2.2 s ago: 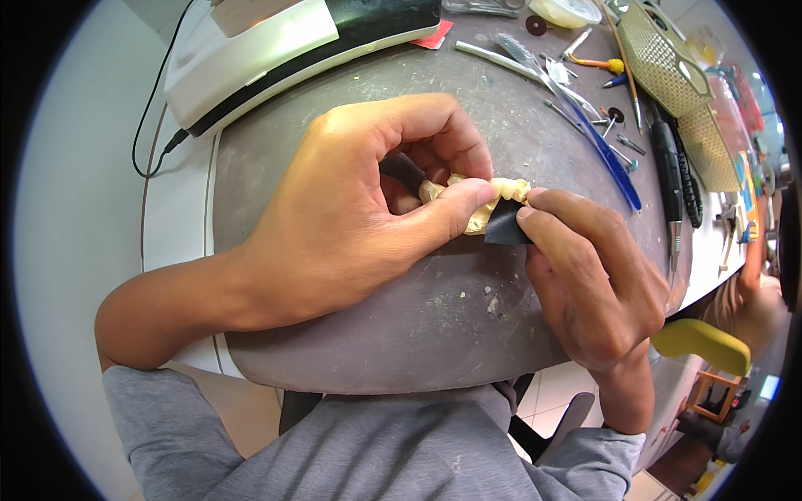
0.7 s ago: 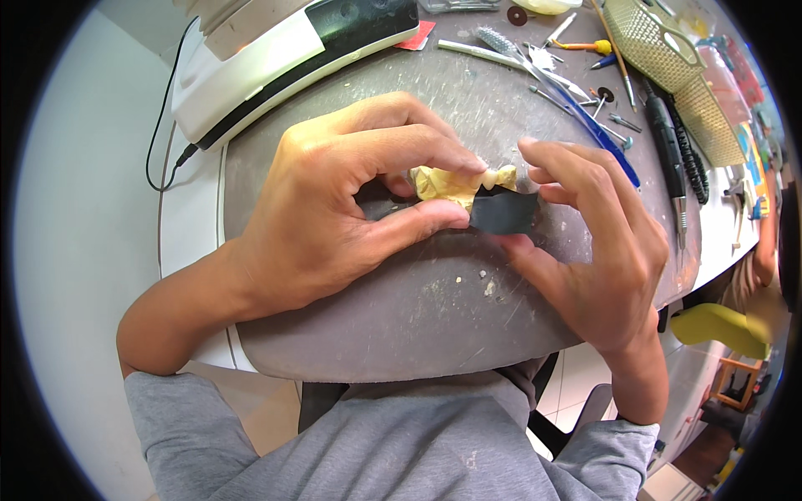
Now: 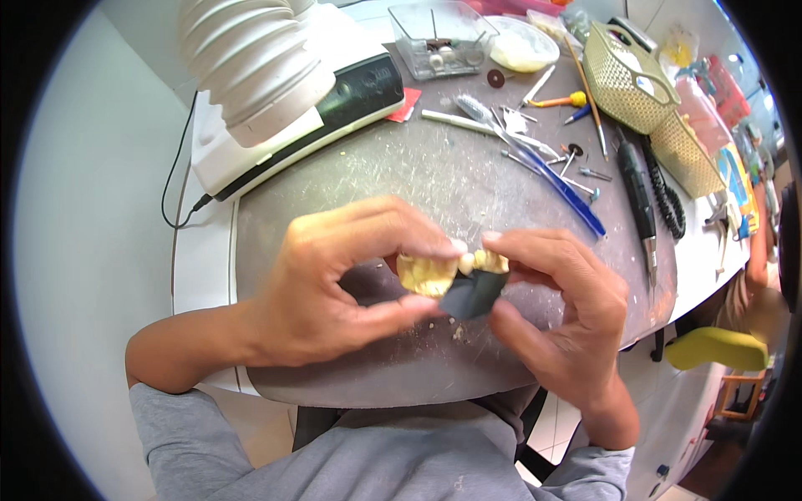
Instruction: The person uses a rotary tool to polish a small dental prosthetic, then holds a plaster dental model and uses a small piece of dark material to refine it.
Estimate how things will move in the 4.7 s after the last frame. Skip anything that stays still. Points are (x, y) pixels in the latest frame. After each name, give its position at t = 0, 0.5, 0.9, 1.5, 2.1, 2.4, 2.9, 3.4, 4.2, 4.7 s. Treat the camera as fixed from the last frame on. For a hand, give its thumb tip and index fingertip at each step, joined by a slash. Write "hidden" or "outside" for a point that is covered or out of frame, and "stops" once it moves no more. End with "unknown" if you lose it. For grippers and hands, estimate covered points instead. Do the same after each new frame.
yellow plaster dental model: (445, 269) (475, 293) (473, 287) (475, 292) (476, 296) (476, 296) (471, 295) (472, 299) (465, 300) (461, 294)
small dark square sheet: (472, 294) (506, 313) (485, 316) (492, 318) (492, 320) (496, 317) (499, 315) (501, 313) (507, 294) (499, 283)
left hand: (429, 306)/(452, 254) (451, 336)/(466, 273) (445, 317)/(454, 288) (448, 323)/(454, 292) (446, 324)/(457, 294) (446, 324)/(460, 293) (443, 320)/(455, 293) (445, 313)/(456, 294) (450, 295)/(452, 284) (449, 316)/(445, 280)
right hand: (495, 307)/(500, 245) (502, 315)/(530, 237) (499, 334)/(524, 298) (488, 325)/(510, 322) (488, 323)/(511, 321) (487, 323)/(518, 315) (482, 347)/(541, 269) (489, 314)/(516, 247) (498, 302)/(517, 244) (488, 302)/(511, 258)

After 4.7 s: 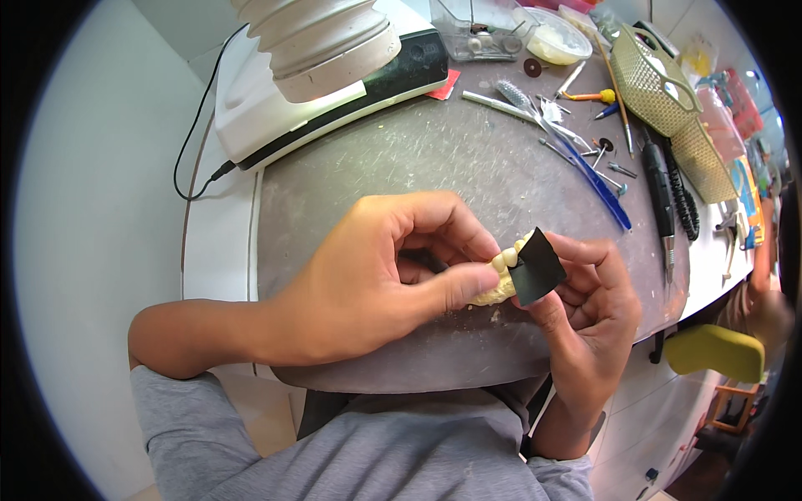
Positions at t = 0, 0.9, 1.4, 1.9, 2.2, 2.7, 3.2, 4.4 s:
yellow plaster dental model: (501, 276) (478, 270) (482, 268) (482, 269) (486, 268) (482, 267) (486, 267) (492, 266)
small dark square sheet: (536, 267) (527, 274) (532, 276) (529, 279) (532, 281) (528, 282) (540, 287) (524, 298)
left hand: (492, 297)/(486, 260) (469, 295)/(479, 253) (474, 267)/(466, 256) (474, 259)/(463, 257) (477, 258)/(467, 254) stops
right hand: (526, 285)/(547, 242) (520, 298)/(526, 247) (528, 300)/(526, 267) (527, 297)/(521, 270) (531, 306)/(521, 277) (534, 319)/(517, 276) (551, 310)/(529, 278) (535, 319)/(522, 292)

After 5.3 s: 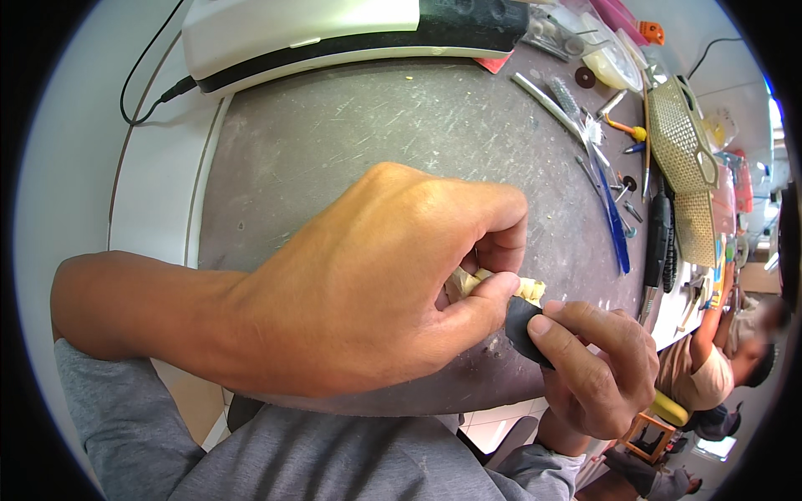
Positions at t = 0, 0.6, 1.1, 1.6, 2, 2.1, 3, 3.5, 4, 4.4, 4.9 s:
yellow plaster dental model: (504, 287) (503, 290) (500, 287) (500, 287) (498, 289) (499, 288) (489, 300) (490, 292) (501, 291) stops
left hand: (488, 289)/(483, 276) (486, 291)/(484, 275) (490, 293)/(488, 276) (487, 292)/(489, 278) (483, 294)/(489, 282) (482, 293)/(489, 283) (456, 316)/(493, 280) (459, 315)/(493, 276) (487, 296)/(479, 278) (487, 289)/(481, 280) (488, 288)/(482, 276)
right hand: (531, 343)/(538, 318) (524, 339)/(534, 312) (525, 339)/(530, 314) (523, 336)/(527, 310) (521, 343)/(525, 314) (520, 345)/(525, 313) (522, 332)/(530, 306) (507, 331)/(533, 307) (517, 331)/(529, 309) stops

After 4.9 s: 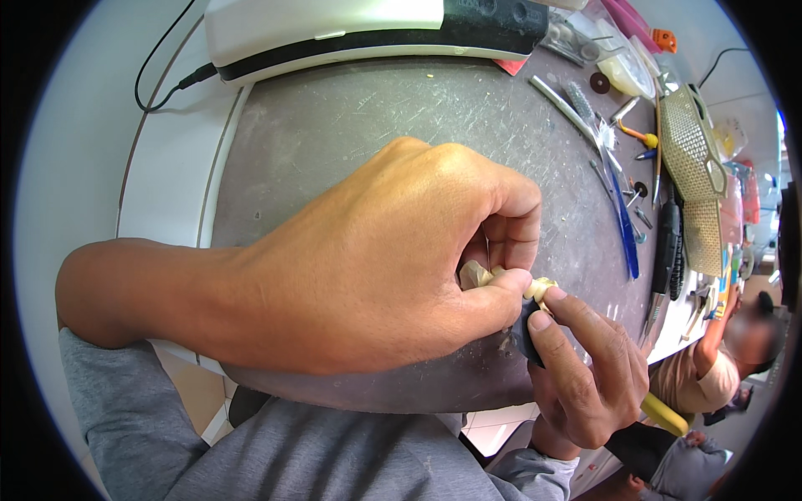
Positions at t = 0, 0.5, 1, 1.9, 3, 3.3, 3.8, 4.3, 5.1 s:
yellow plaster dental model: (514, 286) (515, 286) (512, 285) (514, 290) (492, 292) (492, 296) (484, 295) (487, 293) (493, 295)
small dark square sheet: (528, 329) (525, 330) (523, 331) (520, 330) (499, 328) (499, 334) (503, 329) (506, 323) (509, 325)
left hand: (503, 287)/(497, 274) (508, 284)/(502, 275) (508, 284)/(499, 277) (507, 281)/(502, 276) (450, 326)/(503, 290) (451, 308)/(501, 299) (449, 308)/(490, 297) (456, 308)/(490, 292) (452, 315)/(484, 295)
right hand: (531, 331)/(536, 314) (528, 338)/(542, 315) (525, 337)/(534, 314) (508, 341)/(538, 319) (518, 336)/(525, 314) (512, 343)/(525, 322) (502, 328)/(537, 285) (478, 331)/(550, 281) (492, 357)/(562, 298)

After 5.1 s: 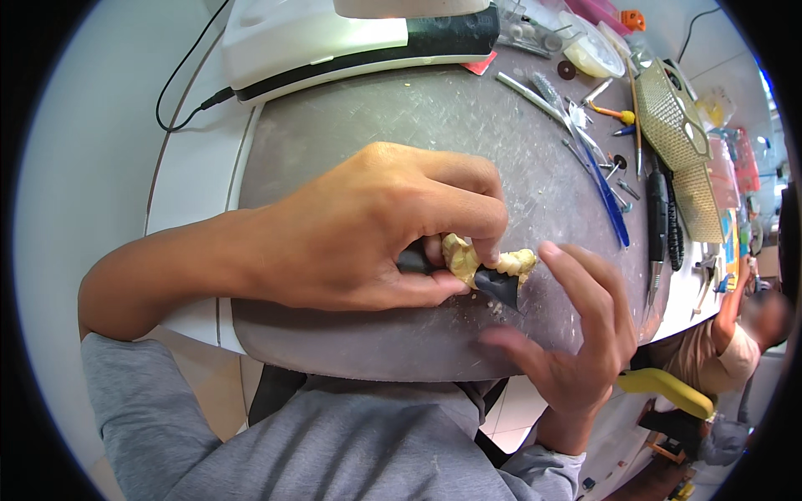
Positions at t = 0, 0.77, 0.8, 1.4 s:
left hand: (446, 284)/(471, 260) (450, 282)/(484, 240) (448, 281)/(483, 241) (479, 257)/(472, 243)
right hand: (489, 324)/(543, 257) (496, 293)/(521, 265) (496, 293)/(521, 264) (498, 285)/(522, 266)

